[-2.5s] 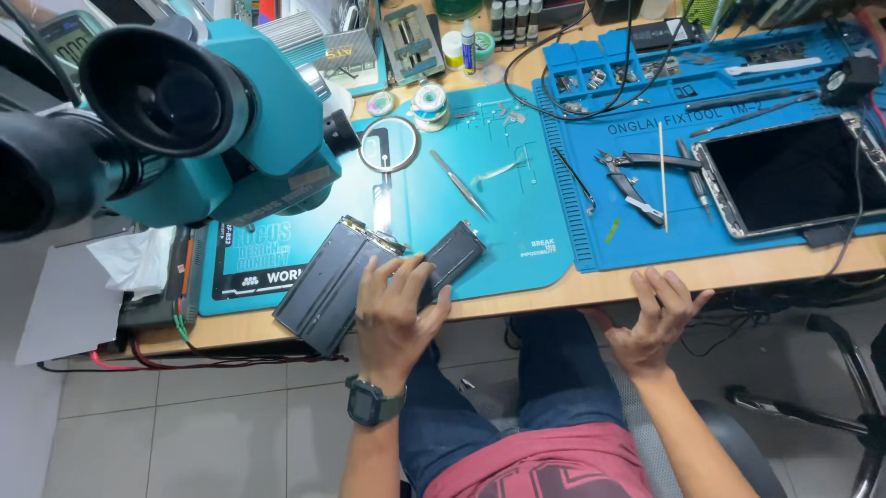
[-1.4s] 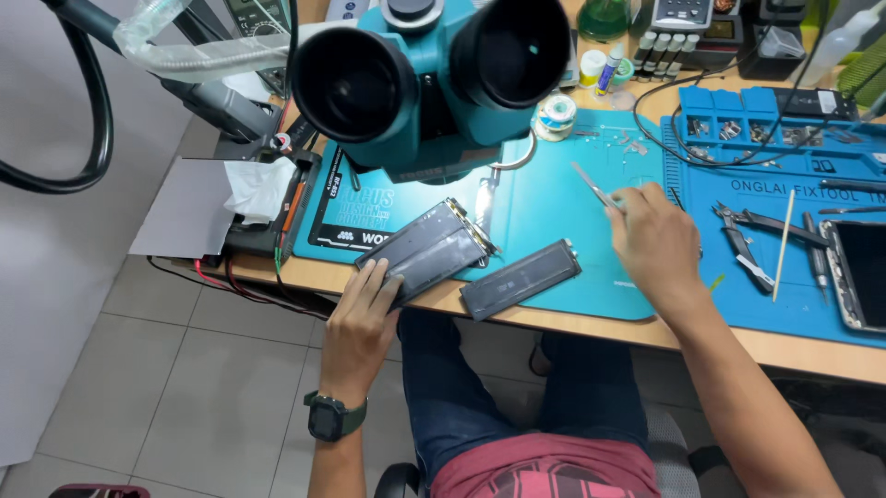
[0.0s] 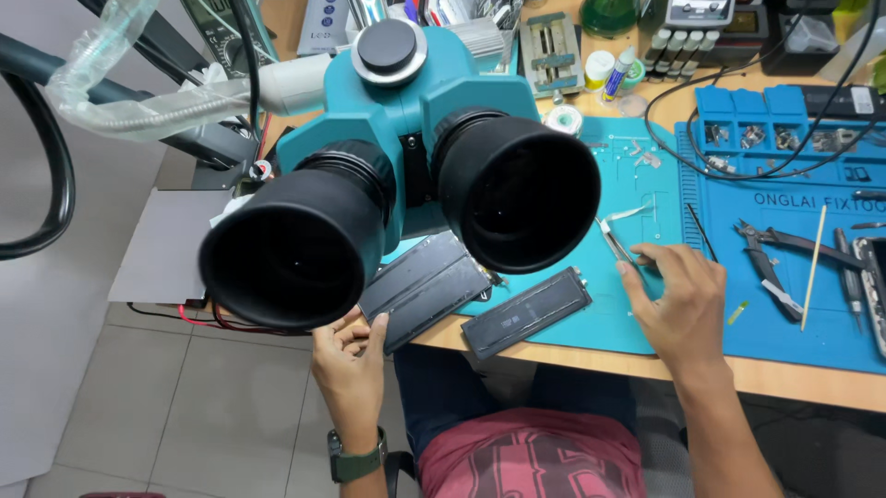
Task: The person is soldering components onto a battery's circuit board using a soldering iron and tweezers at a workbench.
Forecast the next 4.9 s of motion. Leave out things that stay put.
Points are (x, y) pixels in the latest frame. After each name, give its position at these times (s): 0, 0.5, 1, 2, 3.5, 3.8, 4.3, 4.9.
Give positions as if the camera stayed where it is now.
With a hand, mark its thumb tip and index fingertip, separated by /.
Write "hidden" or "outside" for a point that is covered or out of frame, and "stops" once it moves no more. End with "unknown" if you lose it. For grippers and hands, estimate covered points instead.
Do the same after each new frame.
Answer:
wide black dual-cell battery: (425, 288) (430, 291) (418, 325) (423, 287) (469, 273) (469, 273) (489, 270) (474, 266)
narrow black battery: (526, 314) (526, 314) (512, 323) (526, 314) (670, 272) (666, 272) (670, 274) (673, 270)
left hand: (384, 324)/(355, 318) (396, 319)/(363, 282) (389, 353)/(419, 308) (394, 315)/(407, 307) (312, 230)/(348, 288) (346, 219)/(377, 218) (516, 306)/(504, 246) (260, 326)/(218, 317)
right hand: (625, 275)/(634, 261) (613, 289)/(624, 275) (510, 313)/(521, 281) (548, 330)/(543, 299) (652, 310)/(664, 306) (656, 311)/(665, 310) (664, 310)/(671, 307) (676, 303)/(686, 297)

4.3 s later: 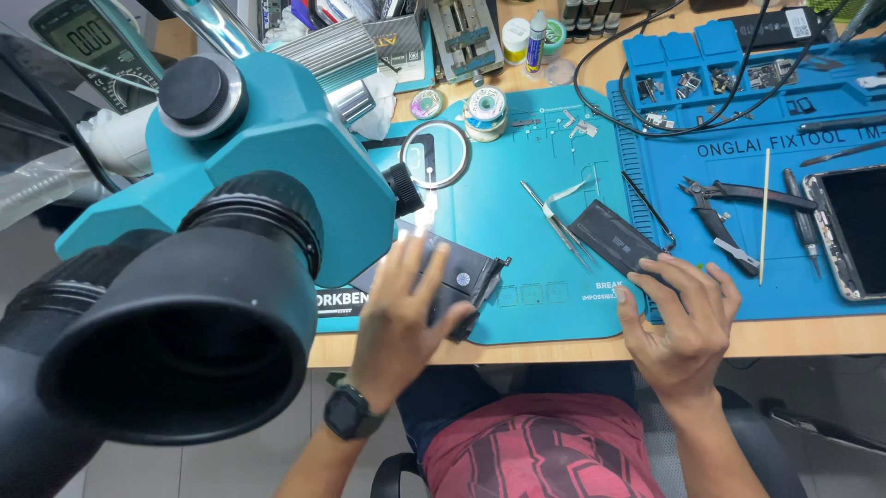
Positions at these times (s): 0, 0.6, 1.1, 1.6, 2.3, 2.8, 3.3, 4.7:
wide black dual-cell battery: (443, 277) (423, 272) stops
narrow black battery: (630, 248) (633, 242) (643, 235) (637, 242) (626, 254) (642, 264) stops
red multimeter probe: hidden hidden hidden hidden (359, 376) (413, 437) (703, 410) (458, 288)
black multimeter probe: hidden hidden hidden hidden (354, 382) (425, 456) (685, 400) (585, 314)
left hand: (474, 312)/(449, 253) (206, 385)/(155, 388) (223, 421)/(178, 428) (208, 377)/(199, 382) (352, 388)/(361, 386) outside outside (479, 294)/(461, 289)
right hand: (625, 290)/(632, 286) (640, 277)/(649, 269) (663, 263)/(672, 253) unknown

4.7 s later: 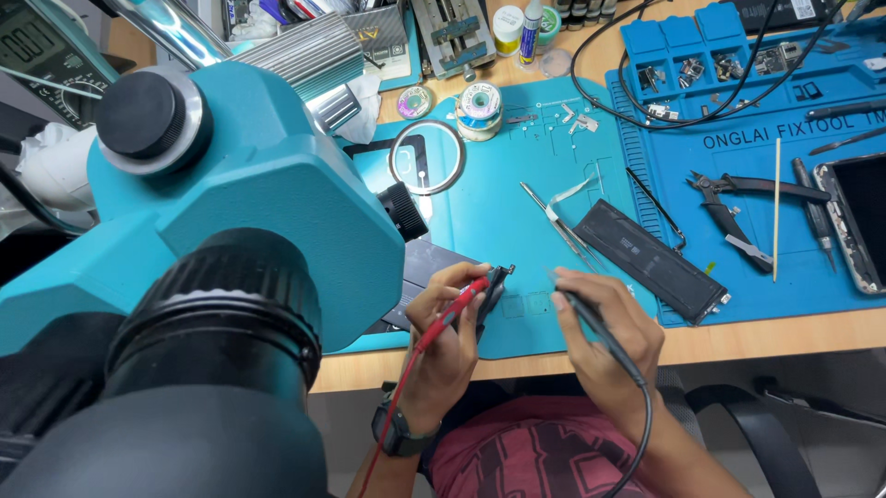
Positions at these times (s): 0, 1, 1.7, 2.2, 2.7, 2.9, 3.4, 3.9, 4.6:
red multimeter probe: (458, 304) (467, 294) (465, 293) (486, 278) (474, 279) (470, 279) (470, 276) (460, 290) (454, 289)
black multimeter probe: (595, 325) (572, 330) (569, 327) (566, 327) (566, 314) (567, 310) (553, 317) (567, 311) (563, 309)
left hand: (481, 308)/(462, 306) (494, 298)/(478, 286) (496, 295)/(482, 271) (503, 279)/(480, 292) (454, 342)/(438, 317) (493, 279)/(495, 281) (485, 294)/(479, 279) (483, 296)/(464, 302) (477, 300)/(472, 296)
right hand: (559, 304)/(561, 292) (542, 314)/(550, 306) (539, 312)/(543, 305) (532, 306)/(537, 307) (575, 319)/(591, 312) (546, 307)/(557, 279) (527, 299)/(525, 295) (532, 291)/(538, 294) (524, 290)/(531, 289)

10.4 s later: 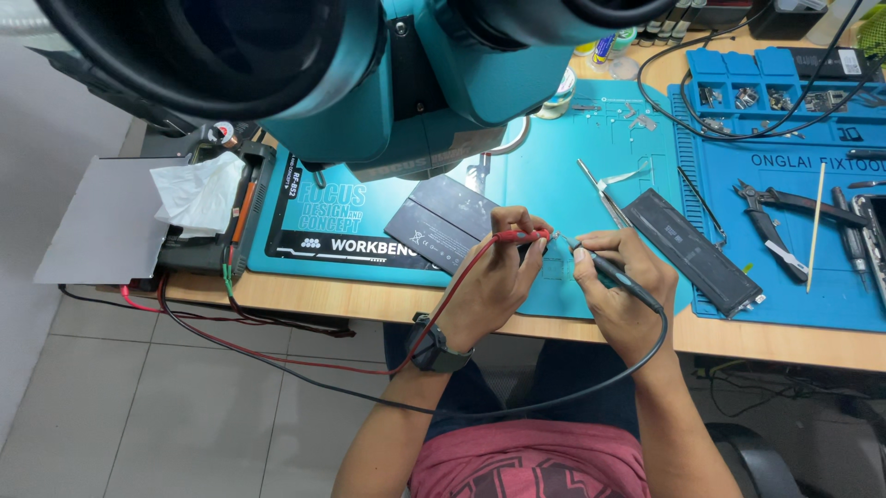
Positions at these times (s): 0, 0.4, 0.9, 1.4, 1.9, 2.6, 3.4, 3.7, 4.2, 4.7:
left hand: (542, 247)/(533, 242) (542, 247)/(531, 242) (541, 248)/(531, 243) (540, 249)/(529, 242) (538, 253)/(527, 246) (534, 249)/(525, 242) (534, 265)/(540, 255) (519, 255)/(533, 249) (541, 254)/(526, 250) (546, 251)/(535, 249)

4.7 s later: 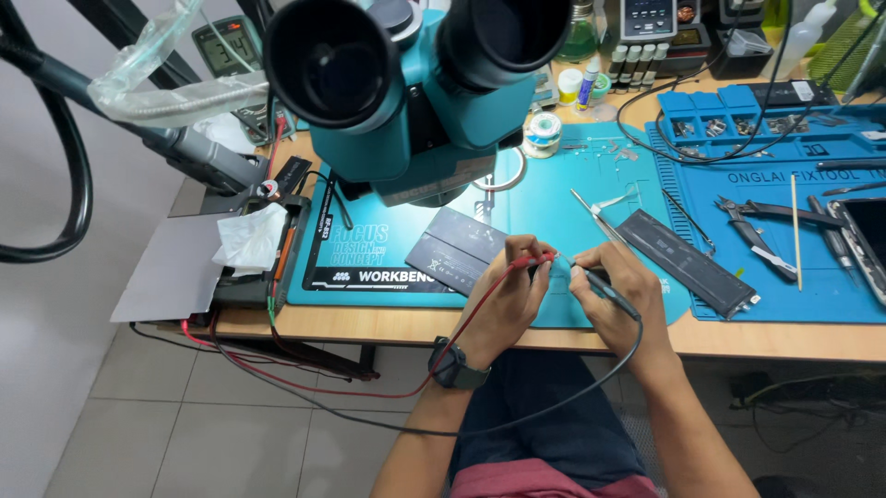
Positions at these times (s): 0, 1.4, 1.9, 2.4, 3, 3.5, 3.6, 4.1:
thin black battery circuit strip: (688, 219) (688, 219) (717, 153) (667, 161) (650, 163) (651, 146) (657, 152) (646, 153)
right hand: (575, 274)/(583, 276) (701, 243)/(709, 239) (718, 151)/(708, 167) (701, 179)/(682, 177) (689, 185)/(691, 170) (699, 165)/(694, 156) (705, 166)/(700, 159) (694, 167)/(690, 163)

